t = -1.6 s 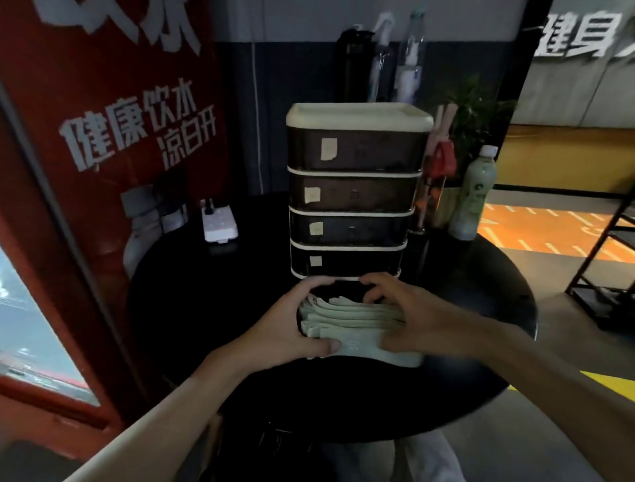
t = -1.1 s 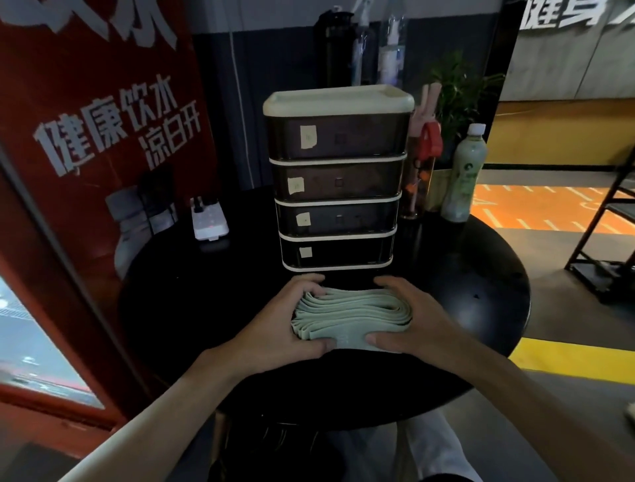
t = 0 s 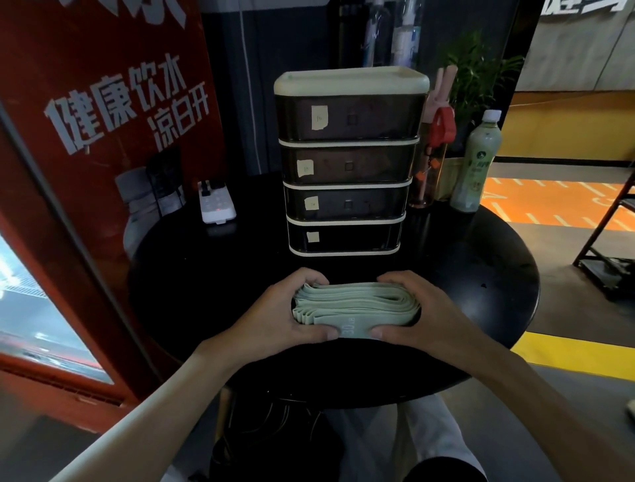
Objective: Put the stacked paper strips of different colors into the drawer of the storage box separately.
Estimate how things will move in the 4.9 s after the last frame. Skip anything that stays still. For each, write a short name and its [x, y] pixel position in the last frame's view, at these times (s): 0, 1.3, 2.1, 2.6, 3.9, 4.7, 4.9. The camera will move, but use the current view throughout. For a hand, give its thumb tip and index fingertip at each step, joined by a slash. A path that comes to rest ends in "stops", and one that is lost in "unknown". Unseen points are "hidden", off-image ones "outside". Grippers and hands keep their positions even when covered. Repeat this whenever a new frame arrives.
folded stack of pale green strips: [355, 309] [351, 312] [351, 312] [351, 312] [362, 311] [347, 261] [342, 215]
left hand: [338, 334]/[330, 290] [292, 246]/[289, 234] [305, 241]/[295, 209] [290, 254]/[287, 234] [350, 348]/[357, 284] [322, 279]/[320, 235] [320, 229]/[312, 187]
right hand: [368, 336]/[373, 282] [386, 246]/[399, 227] [369, 238]/[380, 206] [391, 250]/[398, 225] [366, 322]/[367, 260] [371, 282]/[374, 243] [362, 233]/[366, 196]

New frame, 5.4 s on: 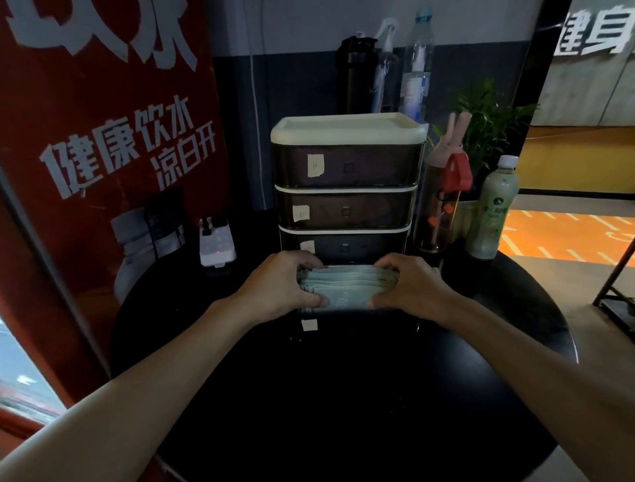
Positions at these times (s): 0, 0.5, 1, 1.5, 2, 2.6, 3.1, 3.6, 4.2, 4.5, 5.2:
dark translucent drawer: [349, 320] [349, 320] [348, 313] [347, 302] [346, 297] [345, 294] [345, 297] [341, 295] [334, 293] [332, 292] [334, 286]
left hand: [329, 304]/[324, 269] [333, 310]/[324, 279] [308, 334]/[292, 254] [307, 326]/[291, 241] [304, 322]/[290, 244] [304, 319]/[293, 245] [303, 323]/[291, 246] [296, 325]/[292, 252] [291, 325]/[295, 248] [288, 325]/[292, 246] [302, 318]/[294, 247]
right hand: [365, 301]/[371, 268] [370, 301]/[383, 263] [386, 323]/[405, 247] [387, 320]/[405, 242] [379, 313]/[401, 239] [376, 309]/[399, 240] [377, 320]/[409, 249] [375, 312]/[393, 243] [389, 328]/[393, 250] [381, 325]/[388, 251] [390, 324]/[392, 246]

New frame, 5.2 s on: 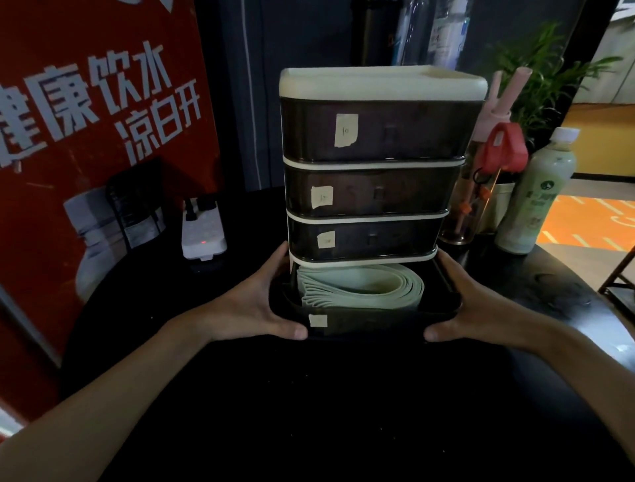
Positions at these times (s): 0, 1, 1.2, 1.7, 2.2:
folded stack of pale green strips: [359, 289] [350, 271] hidden hidden hidden
dark translucent drawer: [365, 312] [353, 286] [340, 284] [310, 269] [295, 246]
four-tier storage box with cream top: [374, 184] [361, 183] [344, 184] [310, 179] [293, 166]
left hand: [309, 334]/[297, 240] [314, 297]/[281, 231] [303, 292]/[272, 232] [272, 269]/[244, 217] [255, 236]/[240, 209]
right hand: [423, 344]/[421, 240] [395, 292]/[419, 236] [378, 288]/[405, 240] [341, 268]/[366, 225] [326, 247]/[342, 221]

